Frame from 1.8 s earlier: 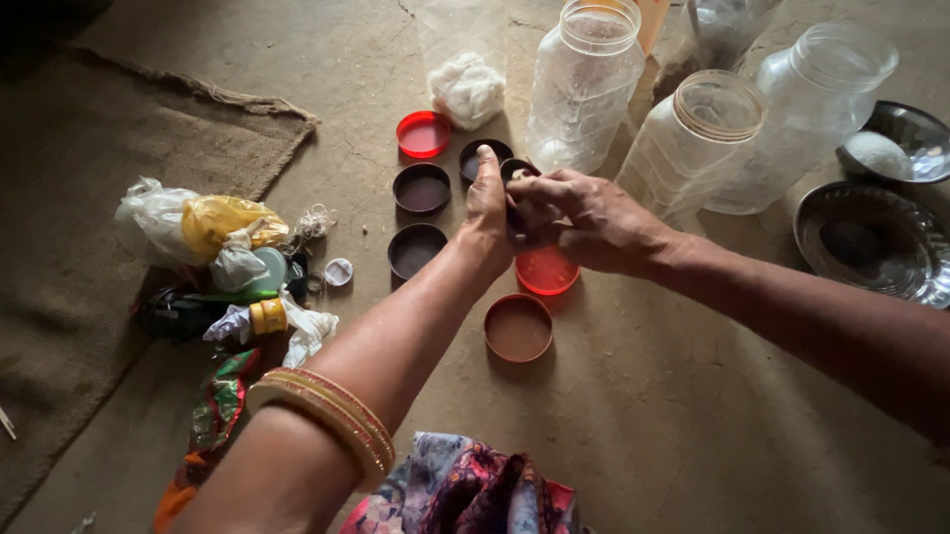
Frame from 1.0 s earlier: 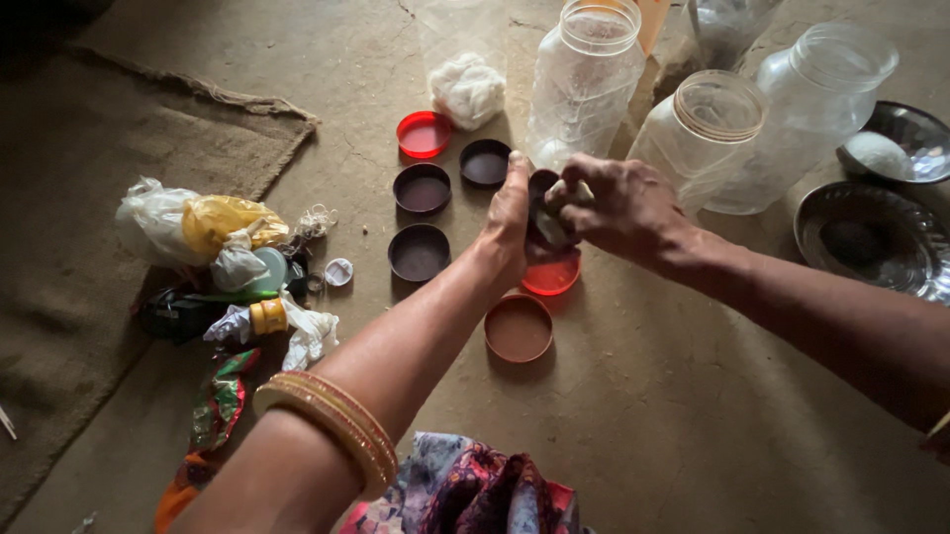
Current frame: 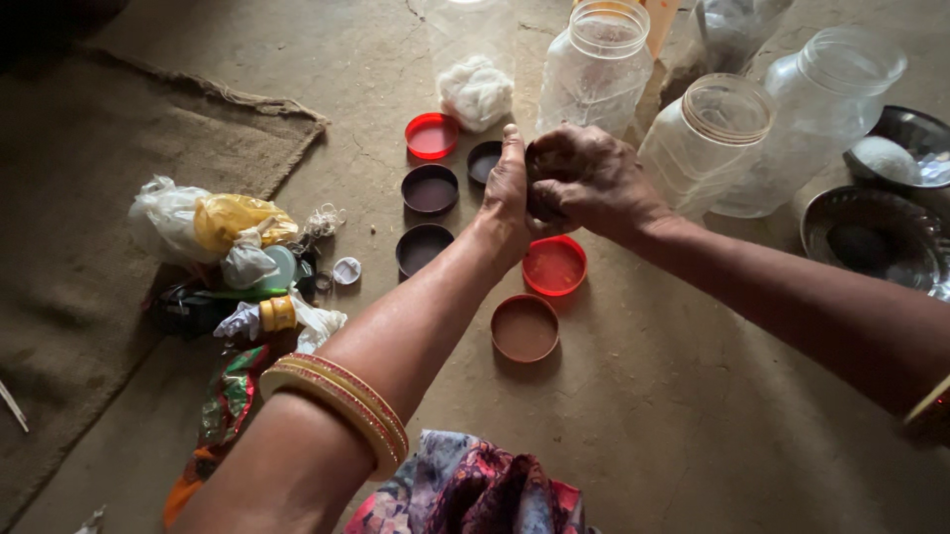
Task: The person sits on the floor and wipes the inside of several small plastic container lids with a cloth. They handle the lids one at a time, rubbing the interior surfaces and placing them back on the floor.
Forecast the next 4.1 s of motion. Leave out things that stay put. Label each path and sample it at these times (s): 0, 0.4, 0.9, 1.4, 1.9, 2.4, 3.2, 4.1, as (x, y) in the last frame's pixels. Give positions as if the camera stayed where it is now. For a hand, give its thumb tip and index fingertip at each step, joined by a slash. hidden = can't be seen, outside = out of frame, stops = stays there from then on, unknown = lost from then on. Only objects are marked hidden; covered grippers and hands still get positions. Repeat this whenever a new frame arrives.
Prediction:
small beige wiping cloth: (549, 181) (553, 189) (555, 178) (558, 191) (539, 187) (534, 195) (572, 184) (545, 187)
left hand: (510, 122)/(566, 140) (516, 124)/(569, 156) (510, 131)/(571, 151) (511, 130)/(565, 157) (498, 133)/(552, 159) (499, 124)/(556, 152) (536, 131)/(569, 169) (511, 134)/(557, 166)
right hand: (537, 190)/(533, 153) (562, 196)/(558, 182) (563, 165)/(553, 147) (552, 170)/(569, 163) (544, 215)/(533, 178) (535, 219)/(531, 194) (580, 184)/(586, 175) (542, 174)/(537, 170)

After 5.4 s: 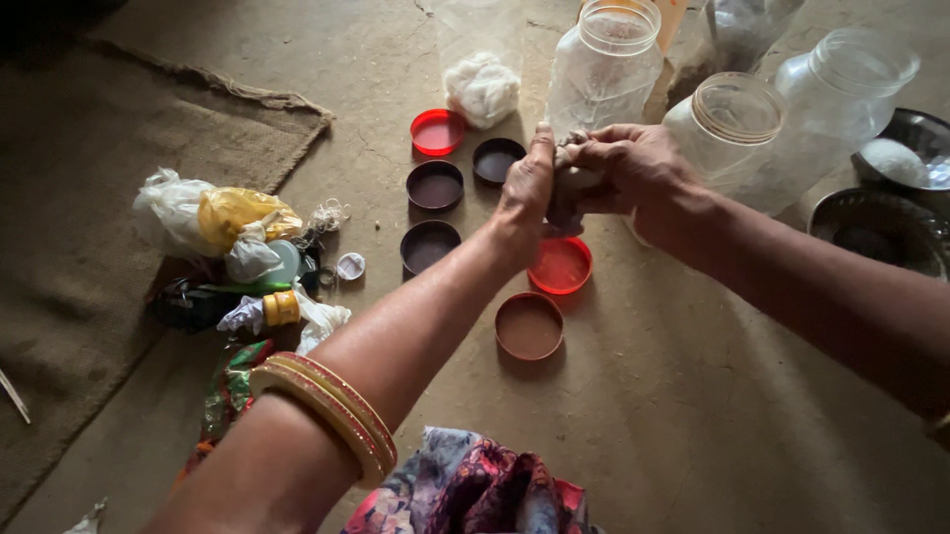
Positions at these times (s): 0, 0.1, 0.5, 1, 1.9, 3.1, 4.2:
dark brown plastic lid: (560, 190) (556, 190) (551, 181) (556, 191) (551, 182) (548, 192) (490, 190)
small beige wiping cloth: (573, 172) (568, 176) (562, 201) (558, 177) (560, 178) (558, 216) (549, 180)
left hand: (543, 122)/(580, 160) (535, 124)/(570, 157) (522, 122)/(562, 157) (529, 126)/(570, 150) (526, 124)/(565, 155) (524, 136)/(553, 162) (481, 134)/(499, 160)
right hand: (576, 142)/(574, 147) (570, 144)/(565, 146) (567, 195)/(561, 189) (553, 164)/(552, 155) (562, 167)/(555, 158) (545, 187)/(541, 199) (559, 157)/(559, 151)

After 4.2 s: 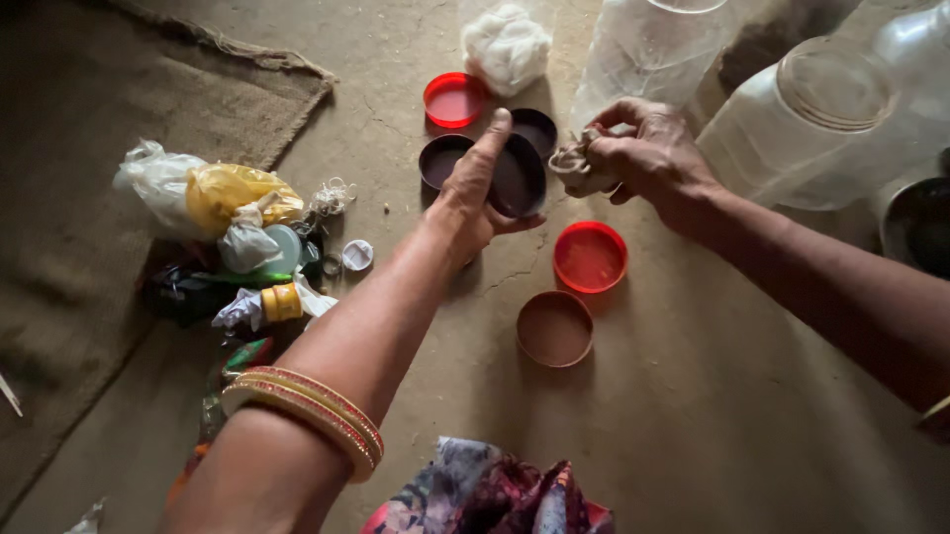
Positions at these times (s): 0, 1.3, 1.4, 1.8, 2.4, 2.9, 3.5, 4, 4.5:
dark brown plastic lid: (512, 177) (526, 204) (526, 204) (515, 199) stops
small beige wiping cloth: (580, 166) (574, 202) (574, 202) (585, 202) (601, 216) (606, 205) (640, 184) (629, 177) (647, 194)
red plastic lid: (589, 257) (589, 257) (589, 257) (589, 257) (589, 257) (596, 235) (643, 205) (638, 202) (642, 226)
left hand: (503, 112)/(520, 139) (512, 183)/(504, 182) (511, 182)/(502, 179) (557, 184)/(558, 192) (586, 224)/(581, 216) (576, 200)/(575, 204) (605, 173)/(604, 183) (595, 144)/(590, 164) (613, 135)/(602, 160)
right hand: (594, 140)/(592, 132) (569, 179)/(560, 180) (570, 180)/(561, 181) (581, 178)/(569, 174) (598, 221)/(589, 209) (603, 205)/(606, 180) (638, 177)/(635, 155) (646, 184)/(626, 159) (629, 173)/(623, 181)

